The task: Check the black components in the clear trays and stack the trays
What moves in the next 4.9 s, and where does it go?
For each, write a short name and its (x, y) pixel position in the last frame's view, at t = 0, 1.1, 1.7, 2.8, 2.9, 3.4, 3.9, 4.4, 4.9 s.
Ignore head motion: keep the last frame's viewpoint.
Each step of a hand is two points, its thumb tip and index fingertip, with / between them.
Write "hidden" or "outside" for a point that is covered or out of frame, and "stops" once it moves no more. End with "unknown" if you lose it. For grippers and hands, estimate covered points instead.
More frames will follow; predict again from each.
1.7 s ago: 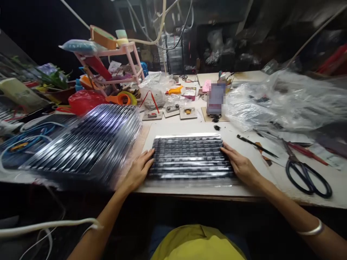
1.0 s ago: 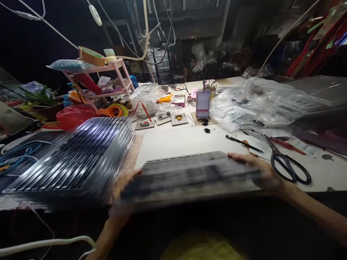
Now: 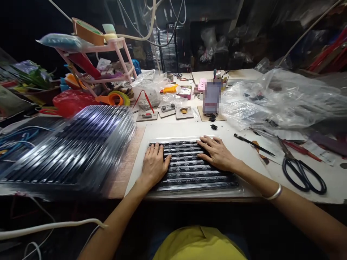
clear ribbed plastic tray lid: (191, 165) (191, 165) (183, 163) (234, 125) (236, 121) (252, 123) (269, 119) (249, 121) (212, 127)
left hand: (171, 154)/(162, 144) (159, 148)/(162, 146) (141, 170)/(144, 162) (135, 174)/(137, 165) (137, 174)/(138, 165) (142, 174)/(141, 162) (202, 180)/(205, 180) (177, 147)/(177, 137) (142, 143)/(143, 145)
right hand: (199, 153)/(196, 140) (196, 174)/(189, 157) (219, 156)/(223, 148) (267, 155)/(262, 146) (274, 157)/(270, 148) (292, 161)/(290, 152) (314, 166)/(312, 155) (303, 161)/(300, 148) (277, 143)/(268, 131)

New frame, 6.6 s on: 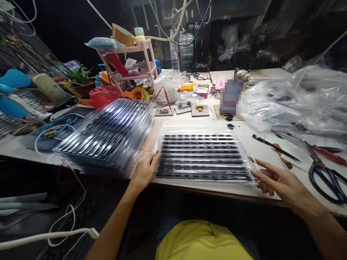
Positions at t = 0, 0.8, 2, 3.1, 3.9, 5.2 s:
clear tray of black components: (203, 157) (203, 157) (203, 157) (214, 151) (205, 160) (205, 160)
clear ribbed plastic tray lid: (202, 153) (202, 153) (202, 153) (217, 149) hidden hidden
left hand: (160, 155)/(162, 157) (182, 155)/(175, 141) (189, 157)/(185, 141) (154, 148)/(158, 145) (193, 150)/(190, 137) (190, 156)/(191, 142)
right hand: (252, 172)/(250, 160) (209, 160)/(205, 141) (214, 153)/(212, 141) (285, 157)/(270, 149) (207, 147)/(206, 138) (209, 166)/(205, 148)

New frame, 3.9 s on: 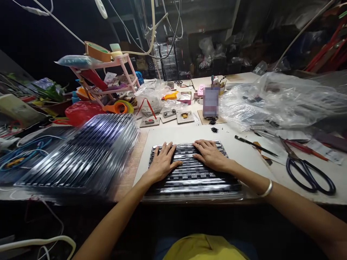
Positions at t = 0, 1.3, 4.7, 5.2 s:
clear tray of black components: (191, 170) (191, 170) outside hidden
left hand: (180, 161)/(176, 147) (178, 168)/(177, 152) unknown
right hand: (194, 155)/(192, 146) (197, 175)/(192, 157) outside unknown

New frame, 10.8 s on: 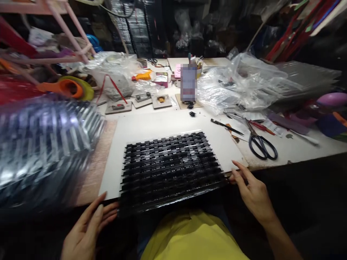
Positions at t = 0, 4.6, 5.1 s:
clear tray of black components: (169, 172) (163, 162) (162, 162)
right hand: (233, 170)/(232, 161) (203, 142)/(201, 142) (202, 142)/(205, 138)

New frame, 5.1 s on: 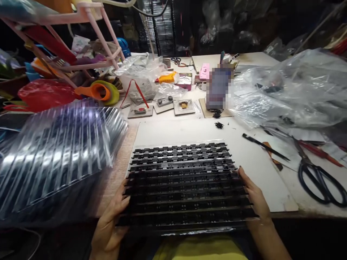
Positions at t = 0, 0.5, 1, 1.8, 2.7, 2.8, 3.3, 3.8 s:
clear tray of black components: (184, 188) (180, 186) (181, 187) (184, 183) (190, 177) (190, 178) (190, 180) (185, 177)
left hand: (127, 196)/(125, 176) (133, 200)/(127, 176) (132, 193)/(128, 175) (137, 194)/(130, 176) (131, 198)/(132, 176) (133, 199)/(134, 174) (134, 198)/(136, 182) (134, 198)/(133, 179)
right hand: (236, 169)/(241, 166) (233, 165)/(221, 162) (241, 163)/(225, 158) (236, 168)/(225, 166) (243, 170)/(234, 166) (250, 171)/(238, 166) (243, 177)/(236, 168) (238, 173)/(229, 167)

